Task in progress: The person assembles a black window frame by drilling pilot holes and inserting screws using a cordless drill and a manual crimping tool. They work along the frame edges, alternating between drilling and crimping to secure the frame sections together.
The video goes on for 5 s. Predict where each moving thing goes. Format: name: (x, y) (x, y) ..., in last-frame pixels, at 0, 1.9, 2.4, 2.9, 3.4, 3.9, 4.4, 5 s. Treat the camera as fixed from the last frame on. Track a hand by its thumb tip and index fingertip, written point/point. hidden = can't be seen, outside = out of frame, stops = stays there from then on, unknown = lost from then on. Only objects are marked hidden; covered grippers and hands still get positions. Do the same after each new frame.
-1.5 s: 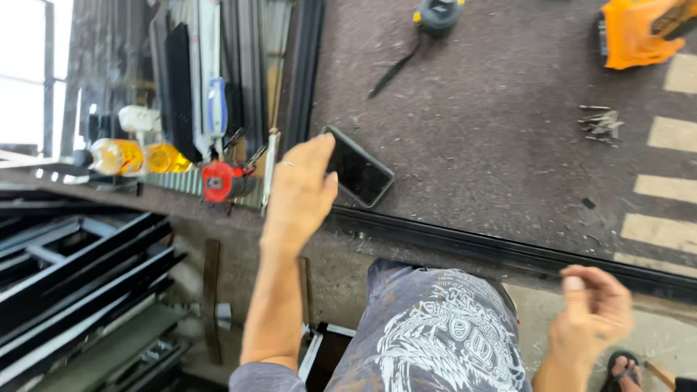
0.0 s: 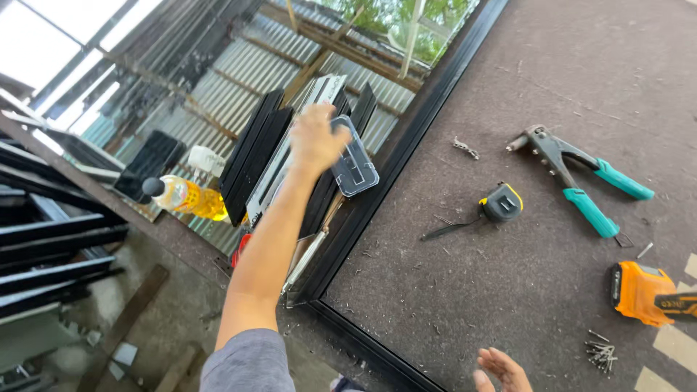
orange cordless drill: (657, 296) (657, 296) (657, 296) (614, 278) outside outside outside outside
right hand: (477, 364)/(493, 346) outside outside (648, 354)/outside outside outside outside outside

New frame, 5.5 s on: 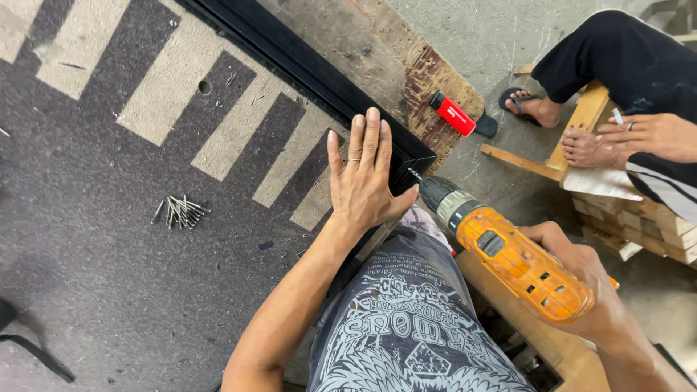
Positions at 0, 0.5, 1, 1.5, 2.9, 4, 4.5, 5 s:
orange cordless drill: (505, 250) (509, 248) (511, 247) (485, 249) (487, 251) (61, 91) (105, 71) (64, 96)
left hand: (413, 184)/(382, 121) (412, 189)/(384, 122) (415, 190)/(386, 125) (413, 193)/(387, 127) (415, 191)/(390, 124) (395, 137)/(376, 92) (385, 127)/(377, 89) (408, 154)/(374, 88)
right hand: (511, 281)/(511, 244) (524, 283)/(527, 228) (525, 272)/(526, 224) (502, 285)/(508, 230) (504, 254)/(509, 204) (125, 86)/(96, 57) (162, 96)/(142, 53) (203, 188)/(186, 181)

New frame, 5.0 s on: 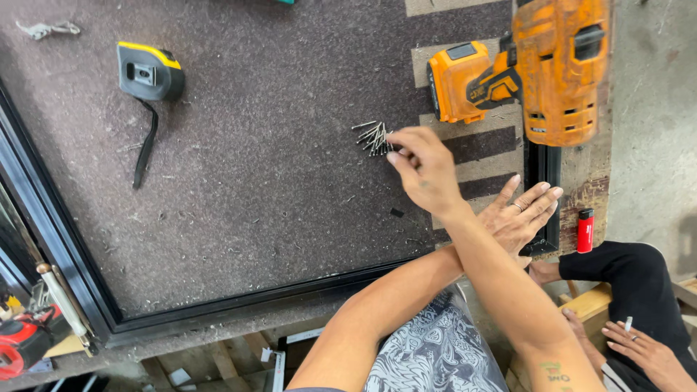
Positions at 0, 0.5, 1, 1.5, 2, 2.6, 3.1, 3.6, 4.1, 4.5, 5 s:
hand riveter with teal grips: (285, 2) (285, 2) (285, 2) (285, 2) (285, 2) (285, 2) outside (237, 38) (525, 343) (600, 378) (520, 303)
small metal rivet: hidden (428, 182) (548, 276) (551, 261) (542, 253) stops
left hand: (523, 257)/(550, 202) (524, 271)/(554, 215) (521, 275)/(553, 219) (527, 276)/(555, 215) (525, 270)/(554, 214) (538, 246)/(569, 209) (513, 256)/(543, 199) (512, 264)/(553, 205) (502, 264)/(539, 209) (490, 258)/(520, 207) (489, 256)/(517, 206)
right hand: (395, 159)/(395, 145) (437, 192)/(441, 186) (542, 276)/(572, 280) (543, 266)/(569, 259) (542, 260)/(560, 245) (513, 260)/(541, 233) outside (271, 44)/outside outside/(541, 352) (582, 371)/(602, 361) (514, 314)/(535, 308)

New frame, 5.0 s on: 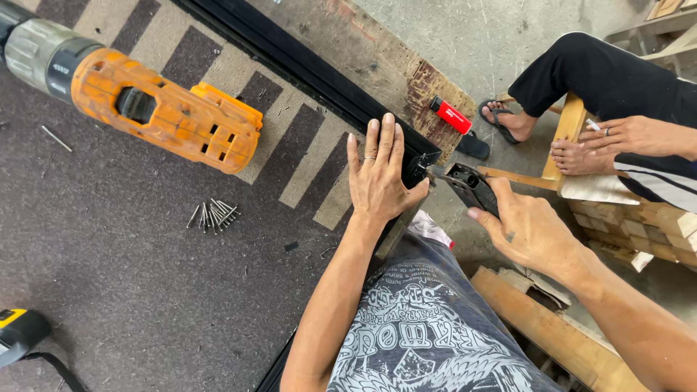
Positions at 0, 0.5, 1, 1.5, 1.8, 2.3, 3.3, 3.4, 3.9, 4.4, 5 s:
hand riveter with teal grips: (479, 194) (478, 189) (472, 184) (452, 244) (445, 241) (429, 223) (443, 208) (442, 207) (442, 205) (447, 212) (434, 212)
left hand: (423, 180)/(395, 125) (425, 178)/(396, 124) (427, 176)/(398, 119) (429, 182)/(396, 122) (428, 185)/(398, 122) (427, 175)/(392, 121) (430, 177)/(409, 116) (430, 179)/(408, 118) (429, 178)/(406, 117) (428, 177)/(403, 118) (424, 181)/(401, 121)
right hand: (475, 212)/(491, 187) (473, 209)/(491, 183) (470, 197)/(484, 168) (468, 247)/(450, 202) (482, 282)/(458, 230) (458, 260)/(453, 237) (450, 225)/(446, 205) (444, 221)/(439, 202) (448, 227)/(442, 207) (460, 238)/(453, 215) (453, 250)/(444, 227)

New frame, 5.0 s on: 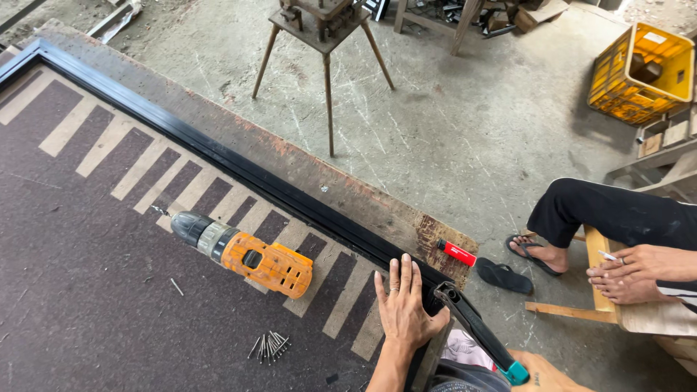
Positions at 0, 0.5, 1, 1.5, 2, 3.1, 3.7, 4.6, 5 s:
orange cordless drill: (248, 257) (248, 257) (248, 257) (248, 257) (248, 257) (248, 257) (248, 257) (436, 239) (488, 262)
hand riveter with teal grips: (487, 340) (485, 339) (498, 355) (503, 357) (514, 359) (472, 326) outside outside outside
left hand: (444, 311)/(410, 263) (445, 309)/(407, 262) (445, 310)/(411, 265) (447, 312)/(412, 265) (448, 312)/(412, 267) (451, 306)/(414, 263) (454, 302)/(414, 258) (453, 293)/(413, 256) (457, 301)/(409, 258)
right hand: (506, 383)/(492, 356) (521, 386)/(500, 336) outside/(502, 378) outside/(510, 374) (517, 386)/(499, 319) (505, 386)/(478, 328) outside (446, 270)/(439, 228) (540, 288)/(526, 255)

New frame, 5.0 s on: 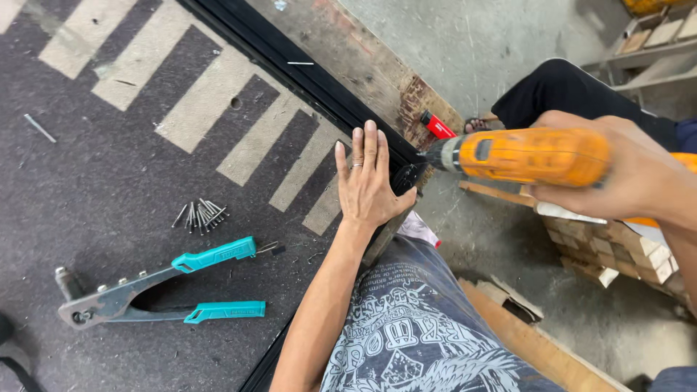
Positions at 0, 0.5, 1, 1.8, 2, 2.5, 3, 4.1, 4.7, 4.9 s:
orange cordless drill: (521, 156) (493, 151) (479, 175) (458, 146) (458, 147) (462, 146) (467, 143) (457, 140) (464, 33) (255, 61)
left hand: (413, 192)/(379, 133) (410, 192)/(378, 134) (411, 191)/(379, 133) (412, 192)/(383, 133) (412, 192)/(384, 133) (414, 190)/(384, 133) (414, 192)/(386, 132) (413, 188)/(386, 129) (424, 188)/(394, 126) (412, 169)/(395, 126)
right hand: (529, 198)/(531, 159) (508, 190)/(508, 159) (491, 196)/(486, 145) (495, 172)/(471, 131) (494, 172)/(475, 136) (496, 172)/(477, 134) (498, 173)/(481, 137) (482, 163)/(463, 121) (439, 93)/(445, 48) (223, 84)/(213, 57)

